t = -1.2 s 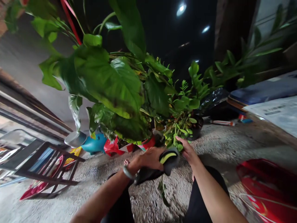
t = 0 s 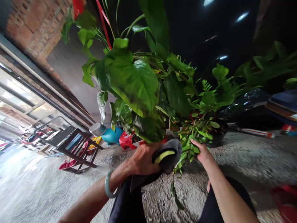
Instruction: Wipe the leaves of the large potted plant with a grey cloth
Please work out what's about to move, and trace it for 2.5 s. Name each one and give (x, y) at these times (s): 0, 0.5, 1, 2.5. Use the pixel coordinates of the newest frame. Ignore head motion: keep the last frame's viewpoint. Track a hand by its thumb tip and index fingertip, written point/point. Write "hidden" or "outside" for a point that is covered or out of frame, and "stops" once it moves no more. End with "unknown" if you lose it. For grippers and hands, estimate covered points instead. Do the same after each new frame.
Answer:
grey and yellow cloth: (165, 158) (184, 131) (169, 160) (108, 87)
left hand: (160, 161)/(166, 145) (176, 138)/(181, 121) (170, 164)/(179, 150) (106, 86)/(110, 70)
right hand: (190, 139)/(191, 137) (188, 139)/(191, 137) (195, 143)/(195, 142) (140, 127)/(148, 126)

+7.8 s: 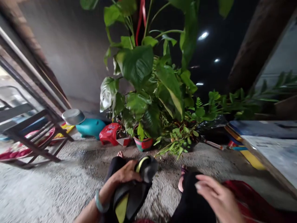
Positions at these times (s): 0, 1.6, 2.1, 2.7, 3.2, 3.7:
grey and yellow cloth: (137, 185) (154, 167) (159, 169) (154, 181) (159, 179) (157, 135)
left hand: (143, 181)/(148, 170) (138, 159)/(137, 157) (140, 163)/(142, 151) (150, 178)/(162, 172) (150, 176)/(159, 177) (147, 144)/(150, 137)
right hand: (192, 181)/(190, 172) (169, 160)/(166, 161) (170, 161)/(168, 161) (158, 170)/(160, 169) (163, 171)/(164, 170) (154, 136)/(163, 131)

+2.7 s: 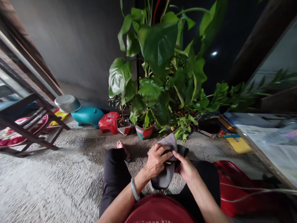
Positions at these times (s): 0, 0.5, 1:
grey and yellow cloth: (168, 160) (173, 158) (172, 121)
left hand: (163, 158)/(174, 153) (163, 156)/(173, 157) (158, 130)/(160, 123)
right hand: (172, 150)/(171, 151) (176, 152)/(175, 151) (172, 121)/(177, 117)

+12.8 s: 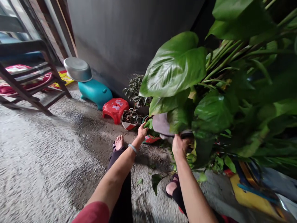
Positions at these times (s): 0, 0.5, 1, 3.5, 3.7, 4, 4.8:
grey and yellow cloth: (164, 126) (154, 159) (200, 197) (225, 84) (229, 115) (249, 103) (183, 61)
left hand: (150, 128)/(147, 122) (146, 126)/(144, 123) outside/(187, 179) (262, 90)/(210, 62) (249, 120)/(221, 100) unknown
right hand: (174, 130)/(173, 130) (161, 160)/(164, 161) (212, 210)/(199, 192) unknown

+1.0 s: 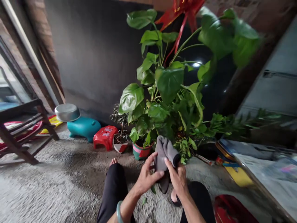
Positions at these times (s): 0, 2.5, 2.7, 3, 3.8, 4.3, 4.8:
grey and yellow cloth: (164, 157) (141, 102) (152, 111) (138, 106) (135, 95) (131, 151) (162, 148)
left hand: (163, 172)/(158, 154) (146, 102)/(136, 97) (155, 110)/(149, 107) (142, 99)/(134, 96) (128, 108)/(131, 98) (132, 144)/(138, 137) (159, 144)/(163, 138)

